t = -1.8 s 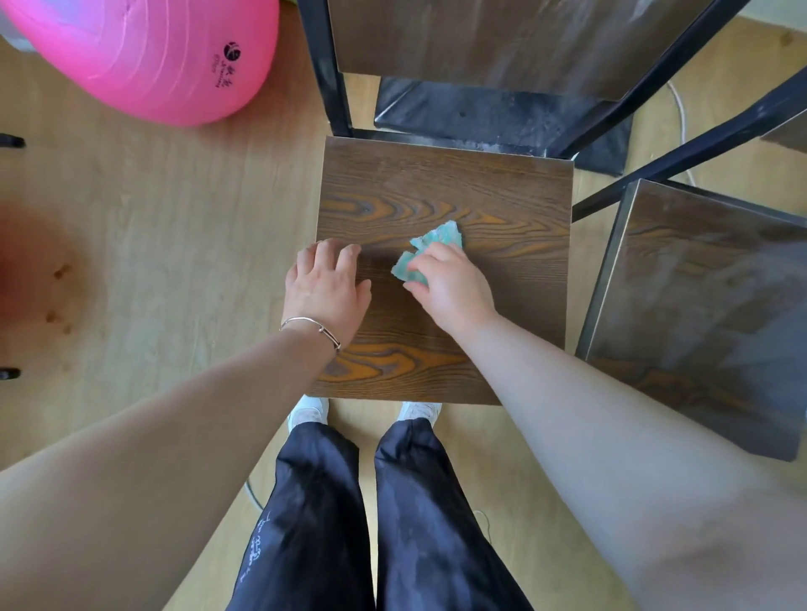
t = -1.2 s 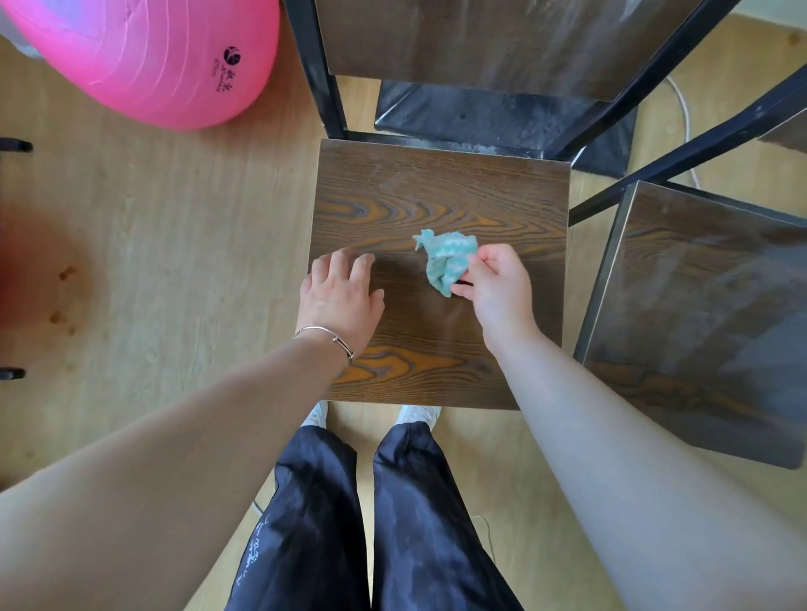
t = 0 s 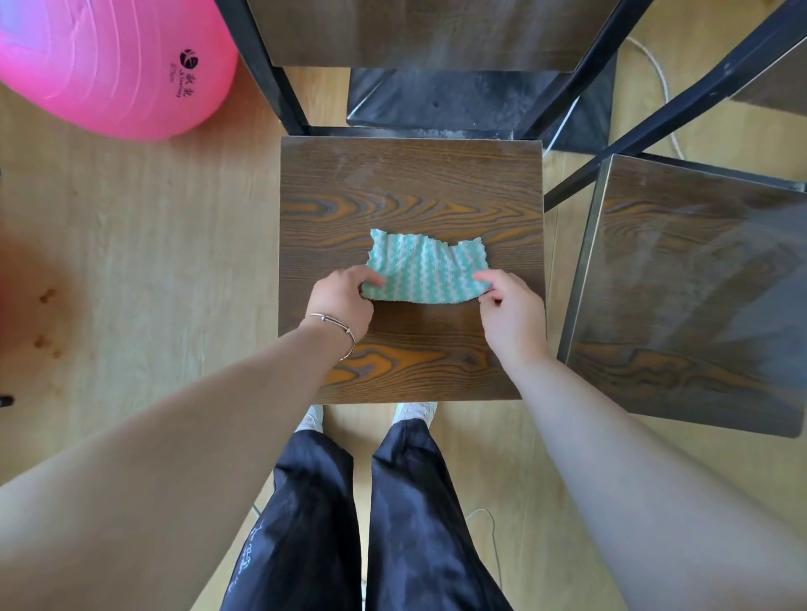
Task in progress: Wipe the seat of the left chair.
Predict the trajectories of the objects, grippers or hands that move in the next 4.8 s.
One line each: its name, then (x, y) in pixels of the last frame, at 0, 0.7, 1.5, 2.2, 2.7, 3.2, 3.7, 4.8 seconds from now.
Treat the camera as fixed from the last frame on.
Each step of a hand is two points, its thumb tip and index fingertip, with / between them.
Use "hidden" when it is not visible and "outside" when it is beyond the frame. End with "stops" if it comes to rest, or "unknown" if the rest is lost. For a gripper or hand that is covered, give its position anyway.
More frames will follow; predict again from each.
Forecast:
teal cleaning cloth: (426, 268) (445, 271) (406, 264) (525, 147) (315, 141) (288, 191) (404, 183) (503, 211)
left hand: (352, 298)/(379, 274) (361, 250)/(348, 230) (306, 278)/(297, 245) (358, 180)/(348, 143) (257, 199)/(246, 162) (229, 239)/(217, 203) (263, 264)/(256, 232) (322, 276)/(312, 245)
right hand: (488, 296)/(477, 271) (494, 254)/(500, 254) (403, 290)/(398, 264) (528, 146)/(535, 148) (312, 145)/(315, 135) (287, 215)/(288, 209) (406, 193)/(409, 182) (506, 217)/(506, 204)

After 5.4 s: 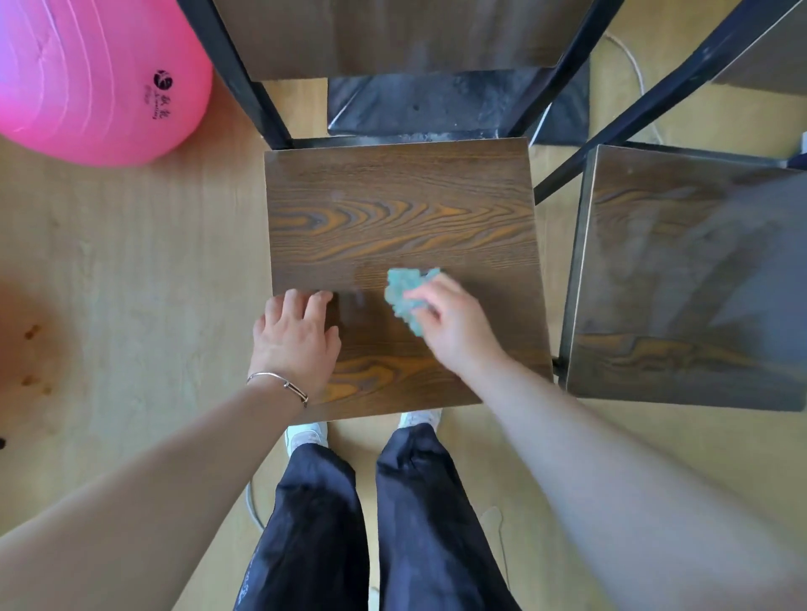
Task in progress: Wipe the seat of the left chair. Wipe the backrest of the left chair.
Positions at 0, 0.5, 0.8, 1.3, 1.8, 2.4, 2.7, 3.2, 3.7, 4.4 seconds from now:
teal cleaning cloth: (410, 296) (508, 288) (520, 369) (422, 365) (352, 288) (334, 374) (364, 373) (253, 349) outside (260, 118)
left hand: (331, 327)/(322, 296) (424, 304)/(418, 270) (439, 333)/(437, 299) (312, 356)/(311, 323) (201, 369)/(202, 333) (212, 382)/(217, 347) (212, 378)/(215, 343) (147, 340)/(142, 298) outside (145, 152)/(110, 108)
right hand: (421, 312)/(410, 302) (521, 304)/(513, 302) (532, 389)/(522, 383) (417, 382)/(414, 367) (358, 309)/(349, 290) (345, 394)/(334, 374) (359, 395)/(356, 378) (261, 354)/(253, 333) outside (267, 151)/(254, 132)

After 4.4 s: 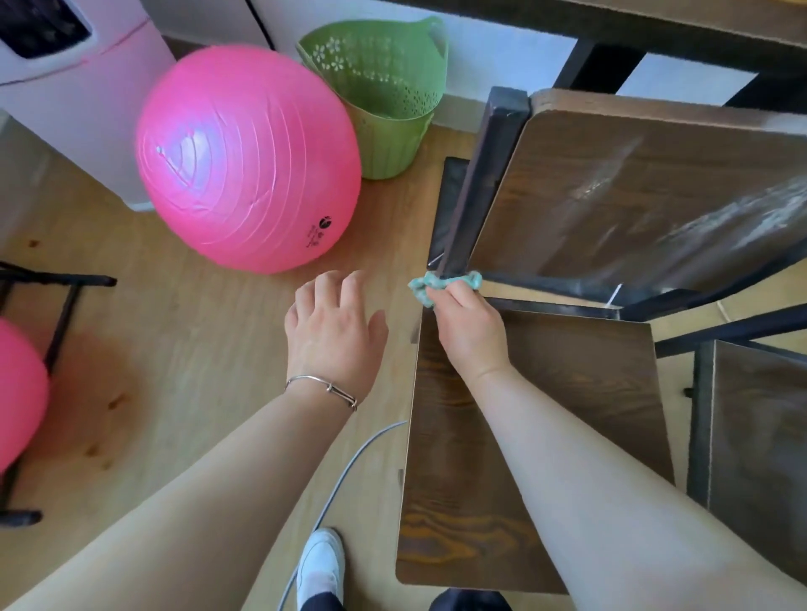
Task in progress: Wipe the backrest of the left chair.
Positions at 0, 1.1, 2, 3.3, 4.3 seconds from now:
teal cleaning cloth: (441, 285) (554, 167) (566, 249) (509, 136) (653, 219)
left hand: (375, 313)/(356, 276) (410, 271)/(385, 233) (448, 303)/(417, 281) (404, 320)/(379, 297) (431, 354)/(404, 328)
right hand: (439, 310)/(433, 295) (526, 189)/(542, 225) (546, 248)/(555, 268) (502, 144)/(513, 183) (637, 242)/(634, 256)

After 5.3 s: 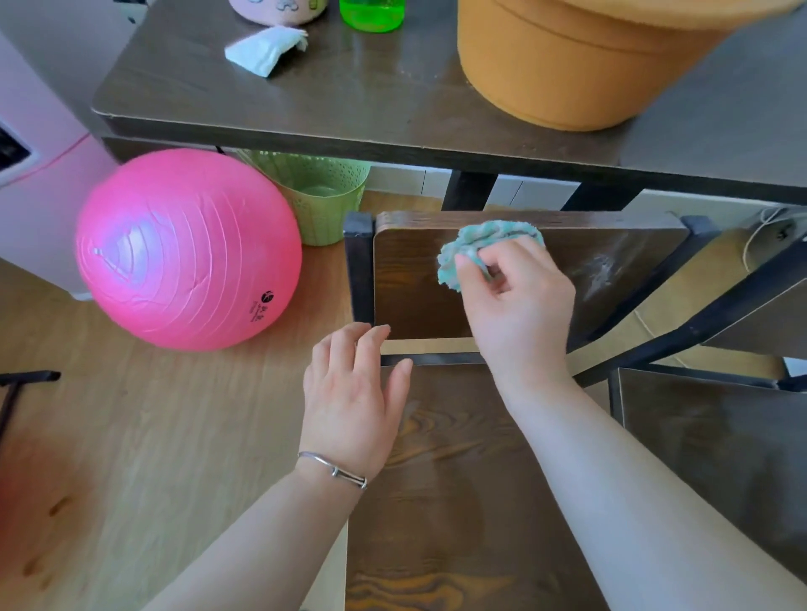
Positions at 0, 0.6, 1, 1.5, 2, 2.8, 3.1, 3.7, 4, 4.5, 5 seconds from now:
teal cleaning cloth: (484, 248) (535, 241) (515, 304) (532, 331) (579, 306) (610, 311) (674, 264) (550, 363) (544, 389) (578, 319) (475, 342)
left hand: (400, 358)/(379, 329) (433, 360)/(410, 332) (457, 362)/(426, 331) (521, 350)/(477, 320) (533, 348)/(489, 324) (534, 355)/(496, 329) (551, 352)/(514, 333) (491, 403)/(467, 384) (482, 411)/(459, 390) (466, 404)/(442, 380) (403, 421)/(382, 397)
right hand: (468, 254)/(480, 261) (521, 246)/(527, 257) (505, 311)/(510, 328) (527, 330)/(524, 331) (568, 310)/(572, 324) (601, 316)/(600, 325) (663, 273)/(665, 282) (550, 360)/(553, 365) (539, 390)/(541, 398) (580, 316)/(578, 321) (477, 342)/(477, 348)

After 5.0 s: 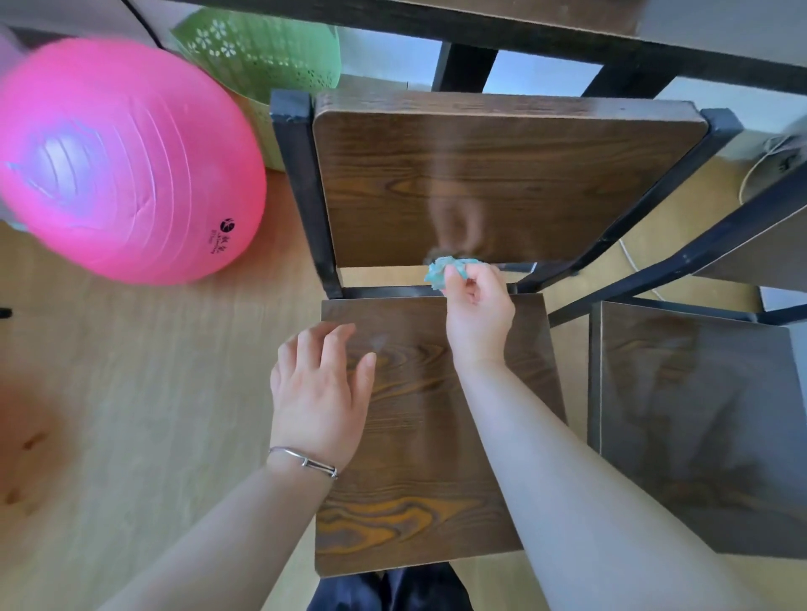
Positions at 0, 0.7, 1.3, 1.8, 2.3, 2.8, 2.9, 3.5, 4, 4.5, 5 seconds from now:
teal cleaning cloth: (450, 271) (482, 376) (499, 364) (780, 147) (714, 89) (419, 70) (326, 68) (359, 57) (729, 81) (551, 64) (289, 134)
left hand: (365, 354)/(345, 330) (385, 385)/(367, 360) (425, 379)/(404, 351) (633, 179)/(580, 129) (535, 127)/(480, 81) (270, 142)/(227, 97) (225, 145)/(182, 100) (281, 137)/(235, 94) (483, 149)/(434, 105) (315, 150)/(272, 106) (250, 240)/(213, 203)
right hand: (452, 271)/(453, 277) (477, 381)/(497, 358) (499, 365)/(513, 353) outside (720, 85)/(739, 70) (414, 64)/(438, 39) (322, 60)/(345, 45) (356, 72)/(383, 47) (736, 78)/(748, 69) (557, 58)/(577, 46) (310, 163)/(309, 123)

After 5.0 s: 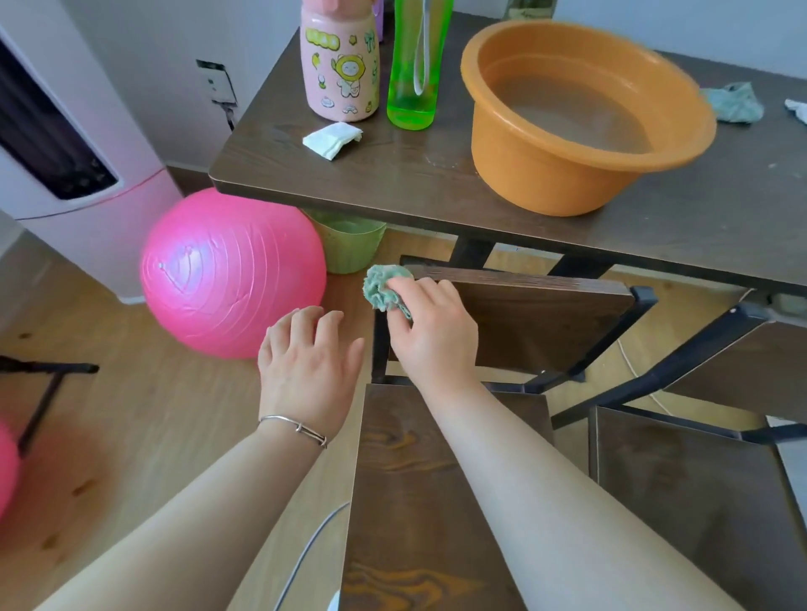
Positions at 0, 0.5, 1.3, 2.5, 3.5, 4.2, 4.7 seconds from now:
teal cleaning cloth: (386, 287) (500, 336) (422, 360) (576, 372) (597, 368) (597, 354) (538, 392)
left hand: (355, 343)/(333, 318) (394, 389)/(377, 369) (382, 401)/(365, 385) (465, 413)/(444, 395) (482, 425)/(460, 406) (521, 388)/(499, 367) (462, 426)/(440, 408)
right hand: (395, 303)/(397, 282) (497, 345)/(511, 329) (420, 363)/(419, 370) (579, 376)/(579, 380) (598, 376)/(599, 376) (594, 356)/(600, 357) (542, 390)/(541, 397)

